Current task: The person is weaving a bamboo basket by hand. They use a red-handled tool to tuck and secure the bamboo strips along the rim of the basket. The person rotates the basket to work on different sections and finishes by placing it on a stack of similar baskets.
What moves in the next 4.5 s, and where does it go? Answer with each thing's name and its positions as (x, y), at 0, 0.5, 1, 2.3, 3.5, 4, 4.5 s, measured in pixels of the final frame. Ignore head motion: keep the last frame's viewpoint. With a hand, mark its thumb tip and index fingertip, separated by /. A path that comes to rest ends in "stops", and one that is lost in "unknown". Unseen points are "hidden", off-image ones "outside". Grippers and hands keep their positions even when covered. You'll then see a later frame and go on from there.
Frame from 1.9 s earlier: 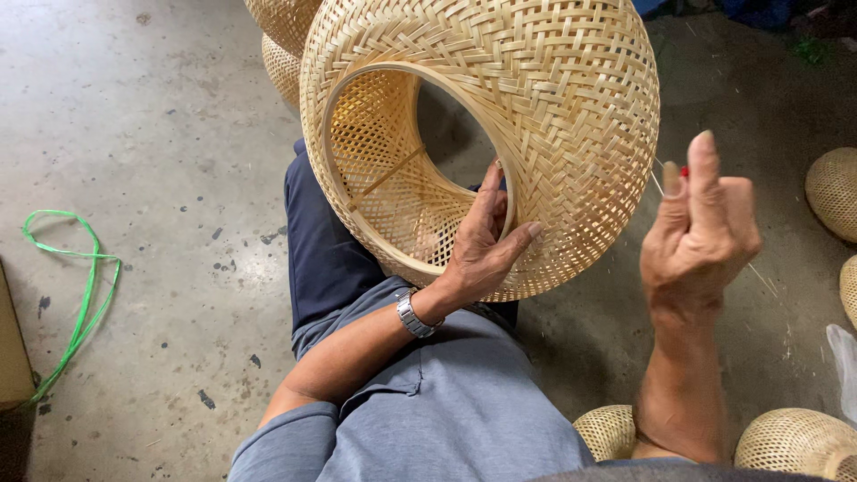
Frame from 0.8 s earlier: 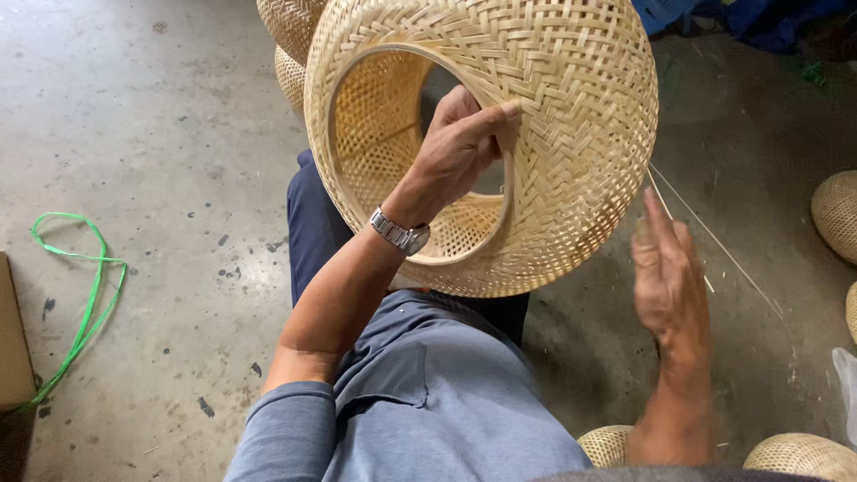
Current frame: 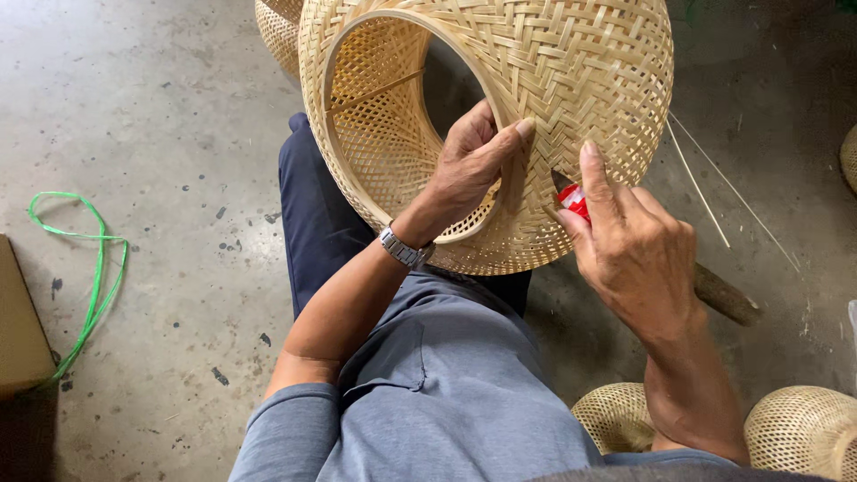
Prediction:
knife with red band and wooden handle: (576, 202) (565, 190) (570, 175) (593, 172) (663, 164) (609, 167) (589, 205)
left hand: (521, 124)/(534, 109) (523, 127)/(538, 115) (522, 131)/(537, 117) (516, 124)/(534, 98) (526, 163)/(507, 85) (507, 138)/(507, 80) (533, 160)/(537, 96)
right hand: (561, 219)/(590, 141) (557, 212)/(569, 137) (565, 186)/(562, 149) (583, 179)/(546, 143) (634, 153)/(668, 97) (587, 182)/(597, 121) (573, 226)/(583, 148)

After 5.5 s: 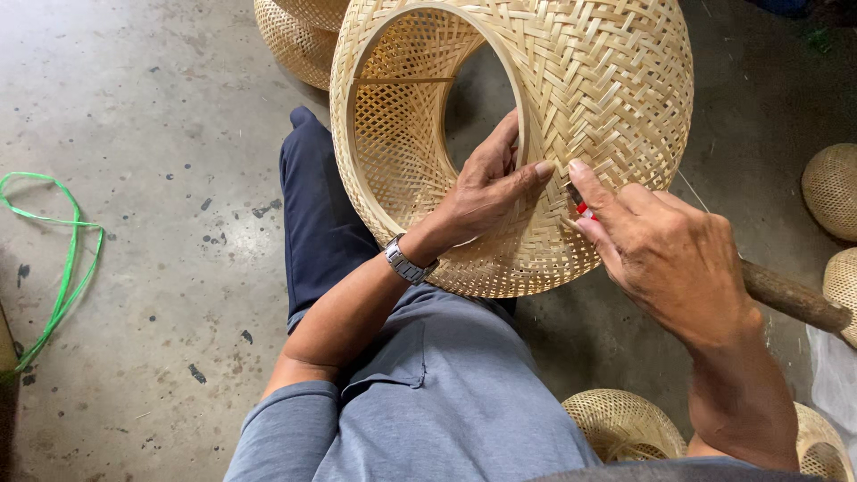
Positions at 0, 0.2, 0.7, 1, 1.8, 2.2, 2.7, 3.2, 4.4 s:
knife with red band and wooden handle: (585, 210) (618, 205) (610, 198) (612, 208) (742, 135) (624, 190) (595, 188) (577, 184) (615, 175)
left hand: (547, 168)/(551, 104) (544, 166)/(549, 102) (555, 180)/(550, 107) (556, 183)/(550, 107) (550, 179)/(545, 108) (545, 160)/(551, 127) (546, 164)/(550, 131) (546, 164)/(552, 128) (561, 158)/(568, 121)
right hand: (578, 232)/(571, 172) (580, 225)/(564, 182) (594, 211)/(596, 154) (595, 222)/(590, 152) (711, 124)/(739, 70) (605, 209)/(624, 132) (580, 211)/(588, 127) (574, 206)/(567, 146) (605, 193)/(585, 133)

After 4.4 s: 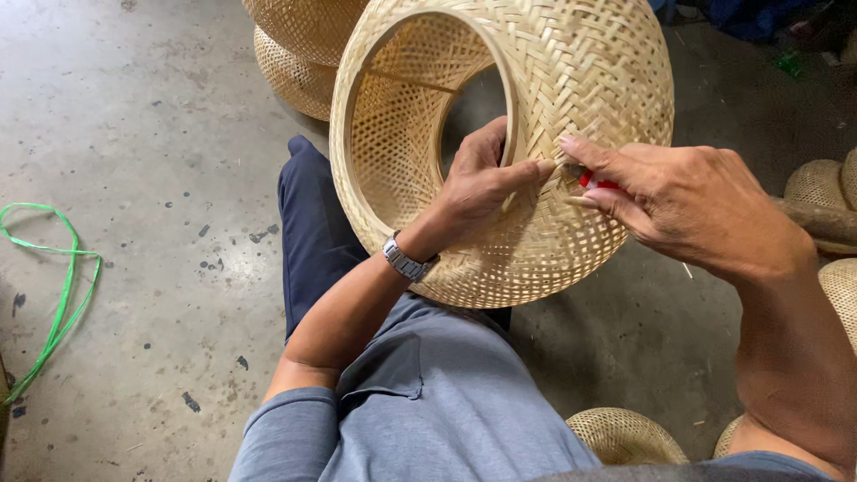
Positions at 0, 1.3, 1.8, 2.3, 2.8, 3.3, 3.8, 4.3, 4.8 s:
large woven bamboo basket: (502, 134) (525, 150) (499, 143) (499, 139) (500, 135) stops
knife with red band and wooden handle: (597, 181) (605, 219) (682, 124) (633, 211) (576, 234) (572, 228) (568, 229) (570, 227) (568, 234)
left hand: (546, 166)/(552, 132) (541, 210)/(547, 192) (533, 194)/(531, 179) (524, 196)/(530, 151) (523, 211)/(530, 154) (531, 218)/(530, 159) (529, 223)/(528, 161) (529, 224)/(530, 162) (524, 210)/(532, 173)
right hand: (589, 197)/(567, 143) (574, 247)/(545, 209) (667, 133)/(682, 87) (613, 209)/(628, 183) (563, 247)/(583, 190) (574, 246)/(592, 236) (570, 249)/(601, 241) (572, 249)/(602, 243) (574, 249)/(588, 241)

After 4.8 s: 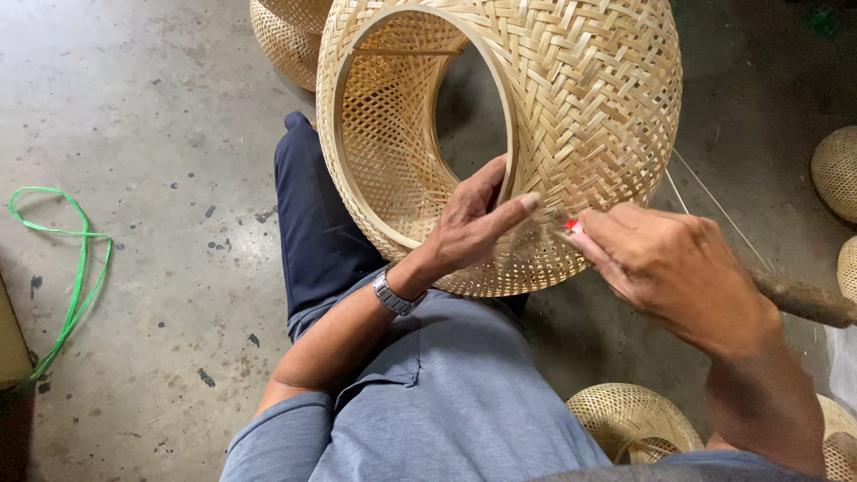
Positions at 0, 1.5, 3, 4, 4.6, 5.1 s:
large woven bamboo basket: (499, 118) (484, 112) (485, 125) (486, 125) (497, 120) (525, 134)
knife with red band and wooden handle: (573, 226) (610, 255) (572, 194) (600, 189) (616, 194) (610, 213)
left hand: (527, 201)/(536, 162) (503, 145)/(523, 156) (528, 178)/(529, 131) (526, 179)/(527, 132) (534, 153)/(543, 120) (545, 196)/(556, 178)
right hand: (579, 243)/(594, 233) (580, 245)/(620, 202) (568, 221)/(561, 144) (578, 183)/(560, 144) (604, 216)/(593, 147) (589, 245)/(546, 186)

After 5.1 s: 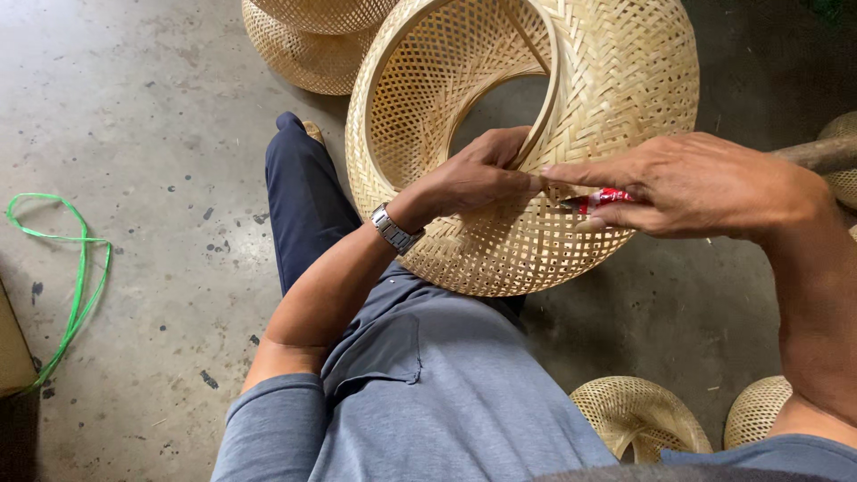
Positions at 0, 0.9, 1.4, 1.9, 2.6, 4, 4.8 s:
large woven bamboo basket: (522, 120) (528, 123) (519, 119) (487, 95) (494, 105) (472, 91) (479, 99)
knife with red band and wooden handle: (609, 198) (607, 199) (652, 190) (689, 182) (575, 205) (615, 210) (608, 192)
left hand: (544, 183)/(554, 164) (544, 191)/(553, 178) (538, 181)/(543, 169) (530, 170)/(542, 128) (530, 185)/(534, 124) (546, 205)/(534, 154) (548, 209)/(535, 162)
right hand: (589, 232)/(544, 172) (586, 233)/(550, 195) (636, 137)/(632, 86) (692, 187)/(697, 172) (572, 227)/(588, 185) (588, 208)/(618, 147) (571, 199)/(581, 157)

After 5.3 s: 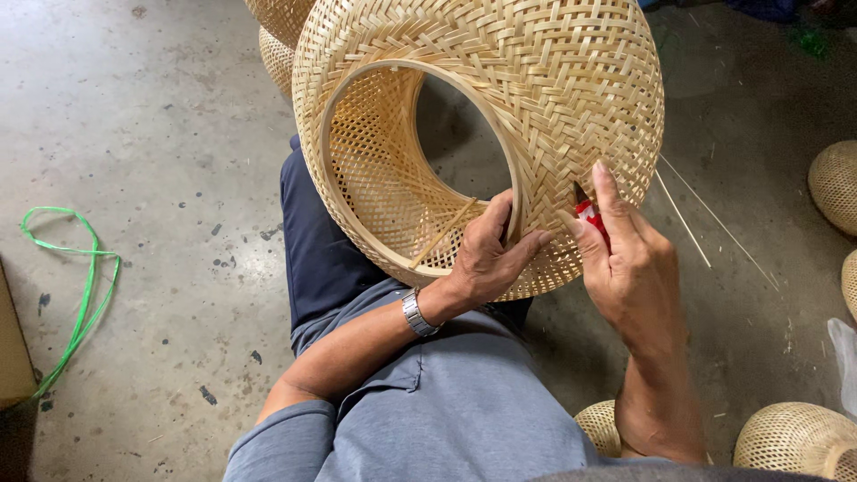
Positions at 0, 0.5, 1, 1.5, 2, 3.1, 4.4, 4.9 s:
large woven bamboo basket: (478, 131) (476, 130) (477, 131) (478, 131) (490, 143) (451, 71) (501, 105) (504, 117)
knife with red band and wooden handle: (589, 217) (580, 210) (586, 219) (662, 181) (657, 209) (588, 249) (593, 186) (555, 175)
left hand: (545, 235)/(530, 189) (544, 236)/(531, 190) (545, 237)/(532, 192) (542, 240)/(530, 197) (493, 166)/(509, 154) (555, 184)/(541, 157) (566, 249)/(556, 217) (449, 137)/(471, 107)
right hand: (571, 219)/(597, 162) (568, 217)/(579, 171) (569, 221)/(578, 178) (642, 182)/(667, 151) (635, 186)/(630, 170) (607, 202)/(575, 205) (552, 182)/(596, 159) (549, 174)/(566, 162)

